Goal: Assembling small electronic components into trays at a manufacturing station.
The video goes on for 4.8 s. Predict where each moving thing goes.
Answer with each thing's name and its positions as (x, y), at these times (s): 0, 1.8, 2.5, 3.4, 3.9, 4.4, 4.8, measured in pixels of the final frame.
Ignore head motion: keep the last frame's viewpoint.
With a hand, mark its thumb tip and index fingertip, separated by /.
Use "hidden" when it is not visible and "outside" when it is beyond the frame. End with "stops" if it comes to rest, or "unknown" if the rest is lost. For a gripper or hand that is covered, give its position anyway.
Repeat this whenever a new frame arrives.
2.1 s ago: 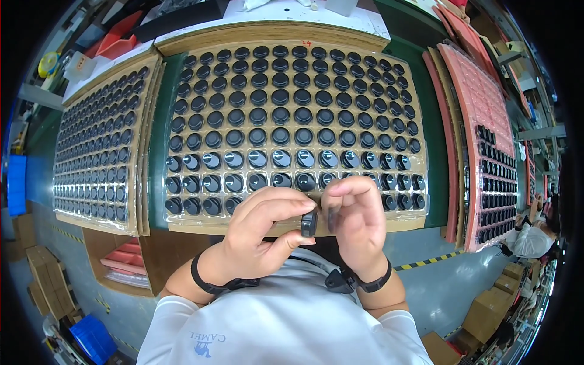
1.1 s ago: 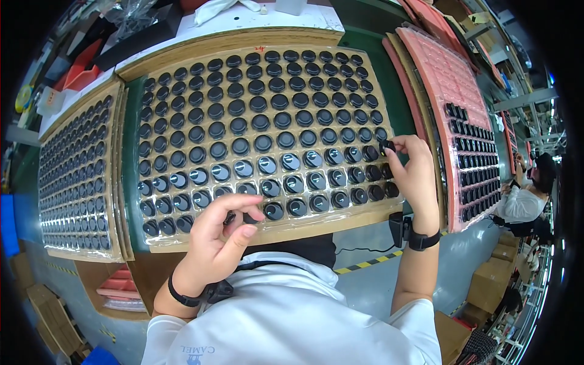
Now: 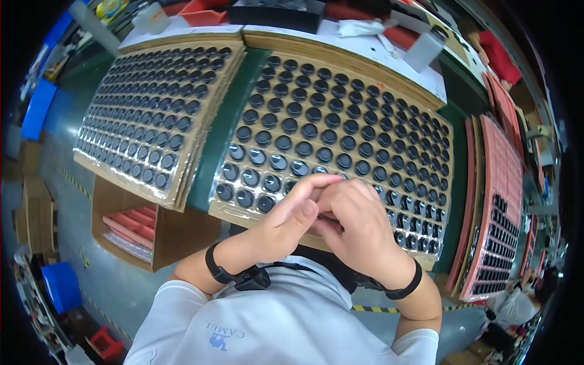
round black base: (244, 133) (273, 201) (300, 219) (299, 223) (296, 223) (296, 212) (264, 169)
oval black cap: hidden (310, 195) (314, 216) (318, 219) (309, 221) (308, 213) (264, 165)
left hand: (313, 202)/(337, 175) (272, 222)/(266, 182) (299, 231)/(297, 203) (296, 232)/(301, 207) (299, 240)/(296, 207) (296, 231)/(298, 190) (264, 179)/(267, 149)
right hand: (319, 219)/(321, 204) (321, 192)/(303, 182) (308, 219)/(318, 191) (321, 223)/(320, 198) (319, 239)/(322, 197) (303, 230)/(316, 203) (314, 222)/(319, 205)

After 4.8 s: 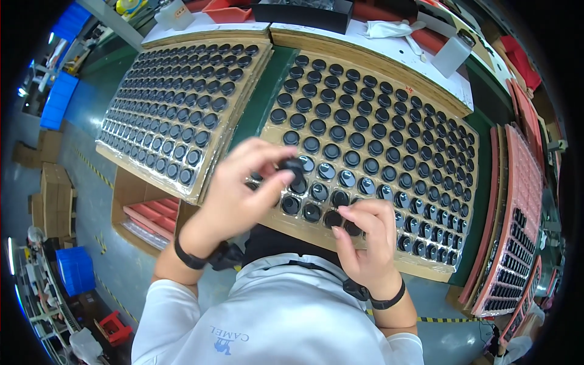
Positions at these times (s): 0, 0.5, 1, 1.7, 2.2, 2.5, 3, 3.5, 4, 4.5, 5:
round black base: (291, 171) (270, 136) stops
oval black cap: (291, 167) (269, 134) stops
left hand: (290, 181)/(294, 151) (263, 133)/(262, 125) (263, 128)/(262, 117) outside unknown
right hand: (337, 227)/(344, 211) (348, 240)/(352, 227) (361, 240)/(366, 228) (530, 230)/(544, 219) unknown

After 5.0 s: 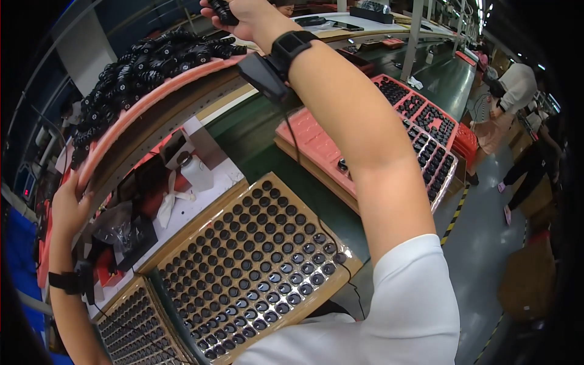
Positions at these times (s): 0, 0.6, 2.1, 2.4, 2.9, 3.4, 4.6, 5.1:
stack of oval black caps: (222, 10) (251, 270) (260, 342) (262, 348) (258, 349) (237, 350) (226, 344) (230, 344)
round black base: (308, 229) (308, 229) (308, 229) (308, 229) (308, 229) (308, 229) (248, 343) (250, 330)
oval black cap: hidden hidden hidden (268, 339) (264, 343) (281, 274) hidden (254, 324)
left hand: (85, 195)/(76, 173) (175, 335)/(171, 327) (262, 354)/(255, 335) (281, 357)/(279, 339) (273, 357)/(277, 346) (251, 354)/(256, 349) (246, 345)/(239, 327) (256, 340)/(241, 325)
right hand: outside (251, 275)/(234, 257) (275, 338)/(265, 326) (266, 349)/(249, 340) (266, 343)/(251, 339) (291, 277)/(282, 268) (256, 343)/(244, 335) (256, 326)/(248, 313)

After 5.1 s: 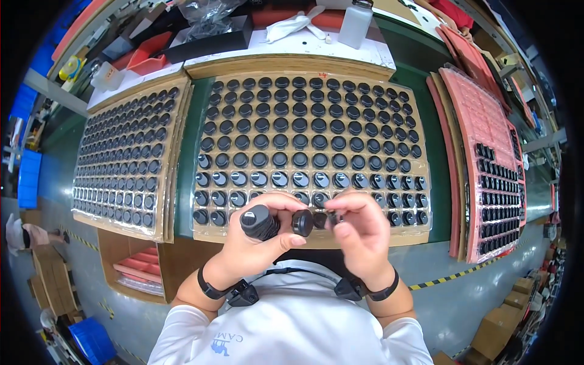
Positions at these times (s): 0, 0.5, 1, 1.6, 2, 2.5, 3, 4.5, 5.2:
stack of oval black caps: (260, 224) (258, 241) (257, 241) (255, 239) (258, 225) (257, 224) (272, 239) (442, 267) (475, 297)
round black base: (302, 223) (303, 230) (304, 230) (300, 228) (297, 225) (419, 163) (417, 166) hidden hidden
oval black cap: (332, 220) (317, 227) (323, 227) (312, 227) (307, 226) (421, 160) (418, 164) hidden hidden
left hand: (304, 242)/(300, 208) (307, 246)/(300, 213) (308, 246)/(301, 214) (305, 245)/(298, 212) (302, 243)/(298, 209) (291, 235)/(296, 216) (299, 250)/(309, 237) (446, 277)/(424, 280) (476, 309)/(466, 303)
right hand: (338, 224)/(330, 199) (319, 229)/(315, 206) (326, 226)/(321, 201) (328, 238)/(320, 204) (311, 238)/(314, 213) (424, 169)/(427, 160) (423, 168)/(428, 161) (419, 328)/(422, 324) (481, 327)/(481, 323)

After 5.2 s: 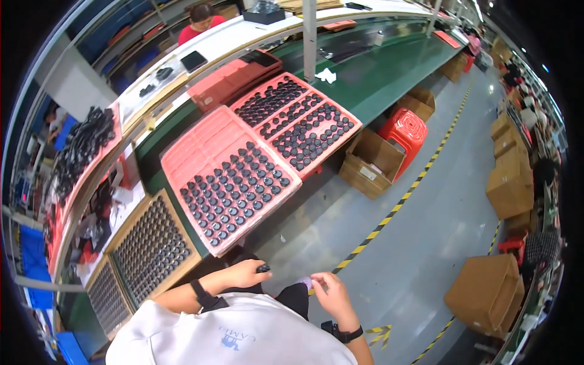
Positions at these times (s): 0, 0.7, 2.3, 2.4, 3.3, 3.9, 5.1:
stack of oval black caps: (263, 268) hidden outside outside (332, 301) (326, 217) (237, 150)
left hand: (269, 277)/(261, 276) (206, 327)/(199, 331) outside outside (342, 303)/(339, 304) (337, 223)/(339, 229) (258, 145)/(249, 134)
right hand: (313, 282)/(314, 278) (353, 310)/(354, 314) (341, 364)/outside (346, 363)/(350, 364) (343, 295)/(336, 288) (334, 214)/(326, 208) (275, 134)/(271, 131)

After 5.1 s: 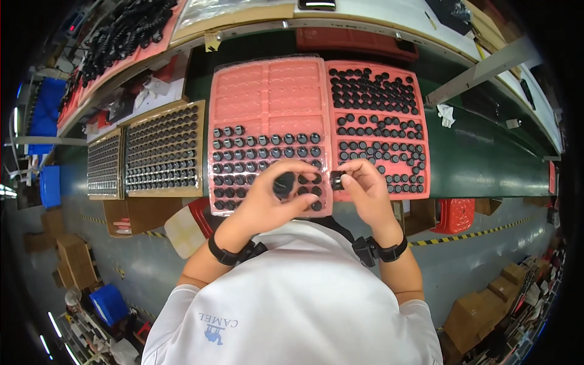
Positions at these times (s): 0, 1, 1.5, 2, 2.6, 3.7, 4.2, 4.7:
stack of oval black caps: (284, 184) (258, 208) (258, 196) (267, 203) hidden (218, 192) (218, 192) (258, 196)
round black base: (335, 181) (287, 204) (294, 196) (297, 194) hidden (249, 140) (250, 129) (244, 128)
oval black cap: (343, 180) (293, 205) (328, 190) (309, 193) (304, 194) (249, 137) (251, 127) (244, 127)
left hand: (309, 196)/(310, 174) (295, 208)/(289, 185) (298, 206)/(292, 176) (303, 204)/(299, 179) unknown
right hand: (341, 181)/(340, 173) (313, 189)/(302, 181) (344, 177)/(324, 170) (320, 184)/(314, 172) (321, 181)/(313, 171) (259, 143)/(262, 135) (257, 129)/(263, 122) (268, 176)/(264, 175)

